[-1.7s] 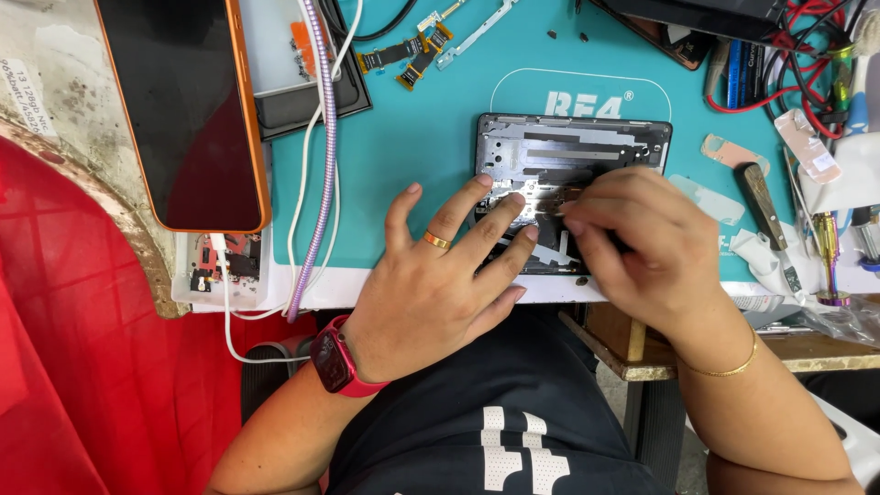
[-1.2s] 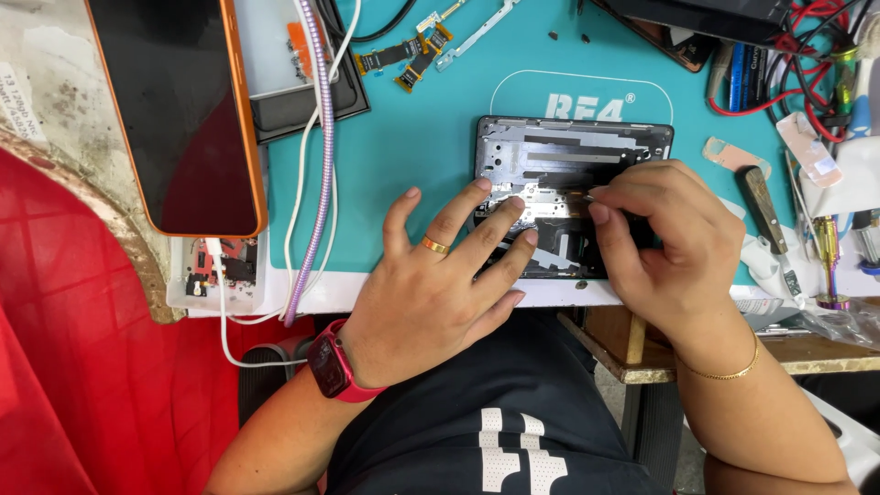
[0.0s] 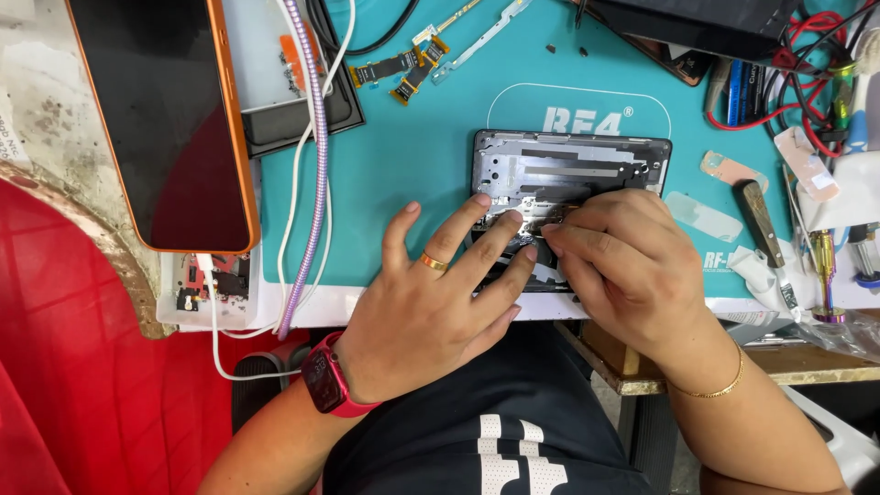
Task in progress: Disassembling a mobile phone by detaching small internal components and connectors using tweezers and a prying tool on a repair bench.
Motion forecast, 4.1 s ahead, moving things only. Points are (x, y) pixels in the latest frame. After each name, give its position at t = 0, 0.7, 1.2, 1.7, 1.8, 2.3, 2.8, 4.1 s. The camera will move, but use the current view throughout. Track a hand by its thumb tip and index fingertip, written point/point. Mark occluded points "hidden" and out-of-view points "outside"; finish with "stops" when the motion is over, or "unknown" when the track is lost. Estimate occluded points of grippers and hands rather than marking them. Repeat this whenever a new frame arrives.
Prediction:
small thin metal blade: (542, 231) (540, 233) (546, 232) (556, 231) (558, 232) (566, 232) (578, 232) (602, 233)
right hand: (562, 239)/(551, 235) (563, 240)/(553, 235) (573, 239)/(560, 234) (582, 239)/(567, 234) (587, 239)/(572, 234) (593, 241)/(580, 236) (608, 238)/(591, 235) (633, 236)/(614, 236)

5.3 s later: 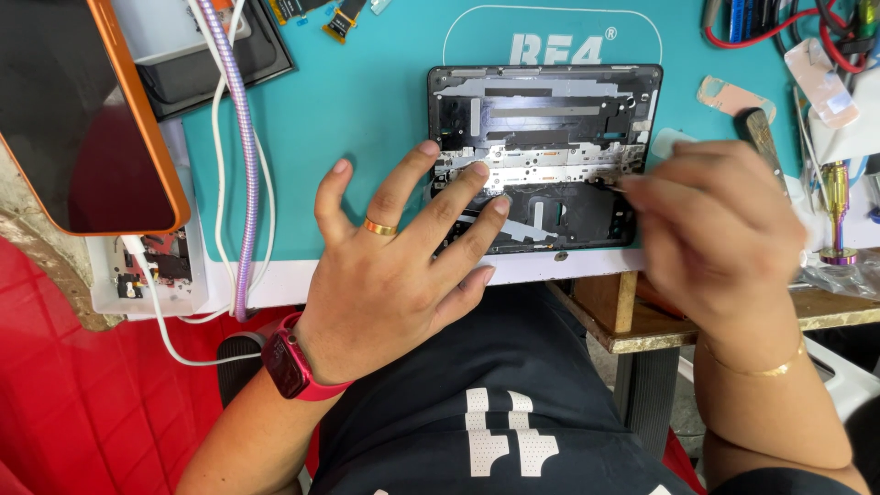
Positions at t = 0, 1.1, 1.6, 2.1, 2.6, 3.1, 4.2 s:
wooden-handled prying knife: (762, 143) (762, 143) (762, 143) outside outside (736, 137) (702, 151)
white wiping cloth: (754, 217) (754, 217) (754, 217) outside (857, 148) stops
left hand: (489, 258)/(498, 205) (499, 284)/(502, 210) (491, 287)/(497, 211) (492, 286)/(489, 207) (495, 285)/(488, 210) (497, 283)/(509, 212) (493, 260)/(508, 209)
right hand: (654, 183)/(631, 188) outside outside outside outside (658, 132)/(664, 149) (624, 140)/(635, 159)

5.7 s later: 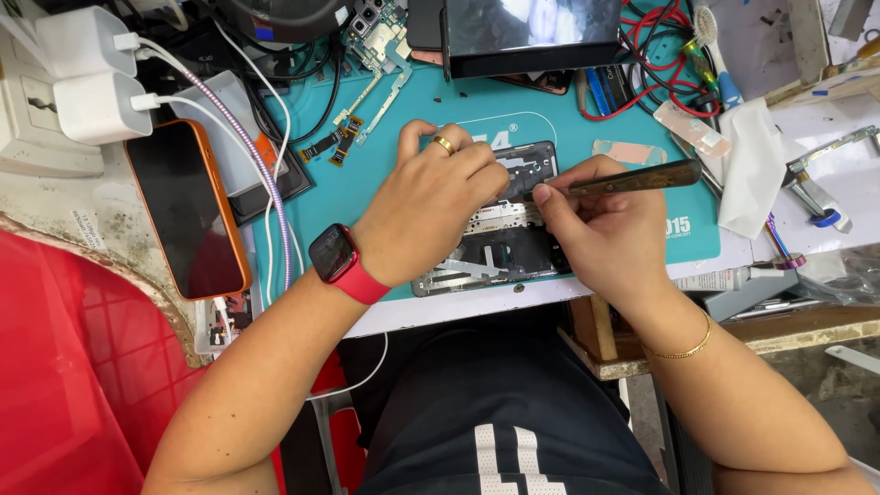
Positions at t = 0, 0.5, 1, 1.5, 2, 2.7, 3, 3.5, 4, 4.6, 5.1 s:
wooden-handled prying knife: (605, 186) (606, 186) (646, 165) (651, 165) (631, 173) (641, 193) (646, 193) (594, 191) (534, 171) (546, 154) (685, 186)
left hand: (454, 179)/(483, 196) (455, 178)/(482, 198) (467, 178)/(501, 198) (483, 169)/(497, 196) (390, 196)/(440, 205) (351, 401)/(367, 390) (329, 449)/(343, 392) (435, 291)/(440, 271) (440, 286)/(445, 267) (435, 281)/(438, 267) (446, 288)/(445, 259)
right hand: (541, 187)/(552, 199) (539, 185)/(551, 199) (573, 164)/(584, 174) (579, 163)/(593, 173) (554, 179)/(575, 185) (558, 202)/(571, 205) (565, 199)/(580, 208) (515, 219)/(519, 216) (471, 208)/(474, 214) (476, 194)/(491, 203) (699, 213)/(728, 180)

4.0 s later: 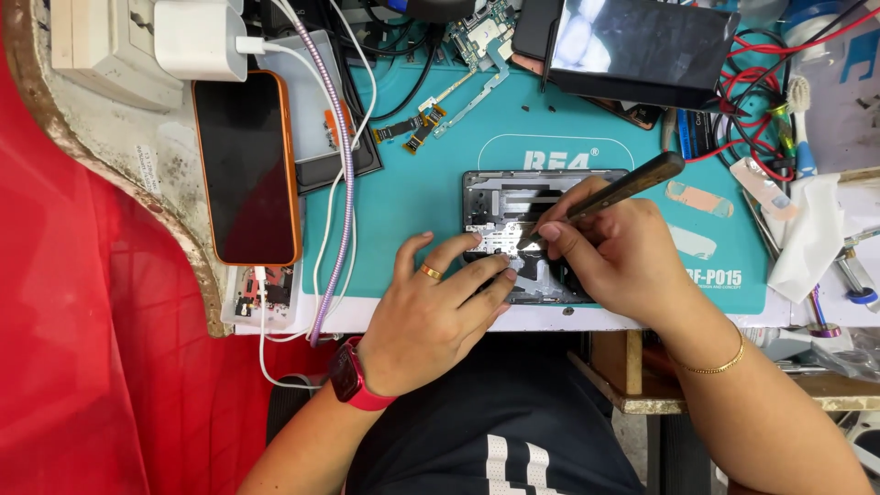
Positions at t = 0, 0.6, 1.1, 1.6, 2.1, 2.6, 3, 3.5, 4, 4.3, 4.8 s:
wooden-handled prying knife: (602, 199) (623, 186) (741, 242) (712, 250) stops
white wiping cloth: (808, 237) (808, 237) (808, 237) (808, 237) (808, 237) (808, 237) (808, 237) (808, 237) (808, 237) (808, 237) (868, 228)
left hand: (502, 298)/(510, 280) (501, 293)/(507, 279) (507, 301)/(513, 273) (505, 302)/(507, 273) (504, 303)/(510, 269) (504, 302)/(510, 270) (505, 302)/(507, 273) (504, 314)/(512, 269) (509, 314)/(514, 273) (515, 314)/(520, 270) (516, 311)/(518, 270)
right hand: (546, 225)/(546, 232) (562, 213)/(571, 225) (763, 272)/(799, 246) (528, 251)/(512, 246) (523, 250)/(523, 256) (578, 241)/(575, 252) (634, 240)/(630, 251) outside unknown

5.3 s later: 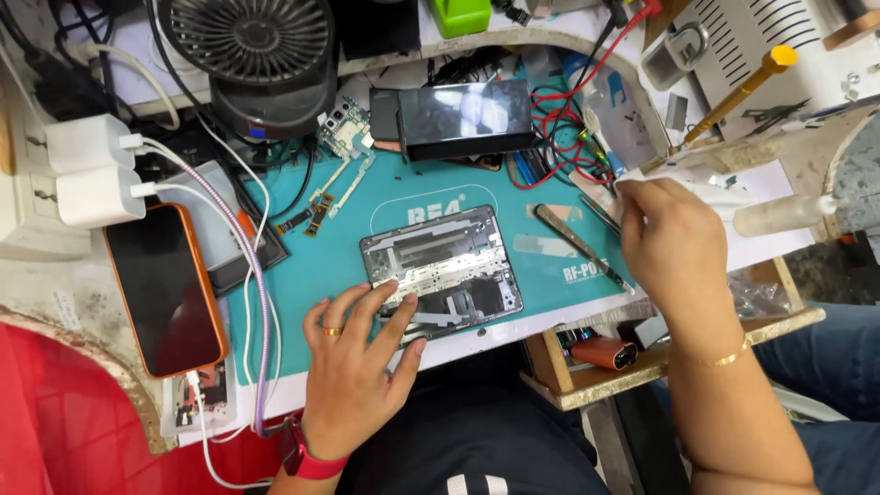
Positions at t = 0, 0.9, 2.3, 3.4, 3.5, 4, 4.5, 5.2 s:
white wiping cloth: (635, 182) (615, 186) stops
black precision screwdriver: hidden hidden (754, 190) (533, 257) (532, 258) (516, 266) stops
left hand: (421, 341)/(414, 306) (397, 329)/(398, 299) (395, 327)/(392, 297) (431, 339)/(384, 272) (430, 339)/(384, 272) (430, 338)/(383, 272) (427, 339)/(385, 273) (395, 301)/(430, 266)
right hand: (631, 208)/(620, 199) (617, 221)/(629, 209) (790, 201)/(746, 178) (528, 257)/(543, 248) (528, 257)/(543, 248) (499, 278)/(525, 264) (497, 269)/(512, 244) (519, 275)/(518, 258)

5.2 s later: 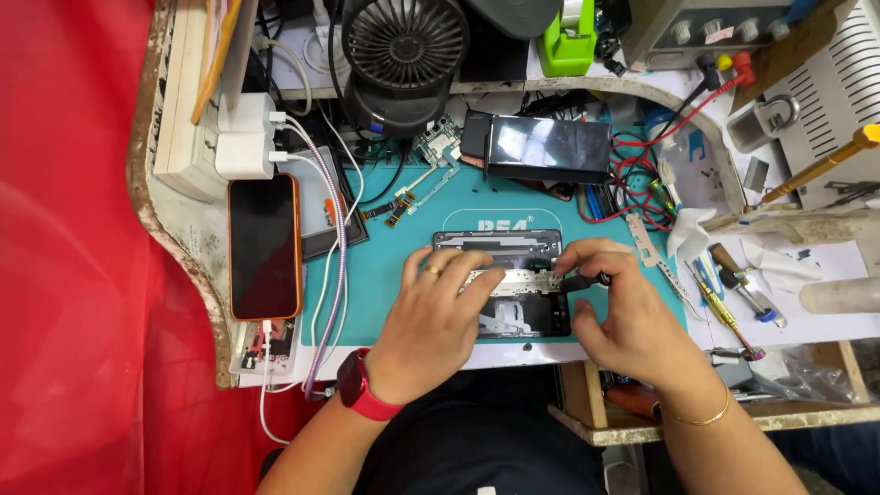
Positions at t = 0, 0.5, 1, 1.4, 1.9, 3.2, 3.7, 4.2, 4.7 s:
black precision screwdriver: (580, 282) (583, 280) (570, 282) (558, 286) (541, 279) (547, 279) (554, 272) (523, 293) (487, 298)
left hand: (461, 298)/(502, 271) (509, 301)/(515, 295) (473, 299)/(460, 310) (434, 305)/(433, 312) (430, 306)/(427, 317) (490, 287)/(491, 289) (486, 284)/(486, 285) (465, 275)/(466, 278) (466, 274)/(465, 277)
right hand: (581, 297)/(586, 278) (572, 292)/(589, 272) (553, 288)/(579, 263) (544, 294)/(567, 281) (531, 291)/(537, 269) (537, 291)/(552, 268) (534, 287)/(567, 257) (500, 294)/(522, 277) (491, 301)/(496, 290)

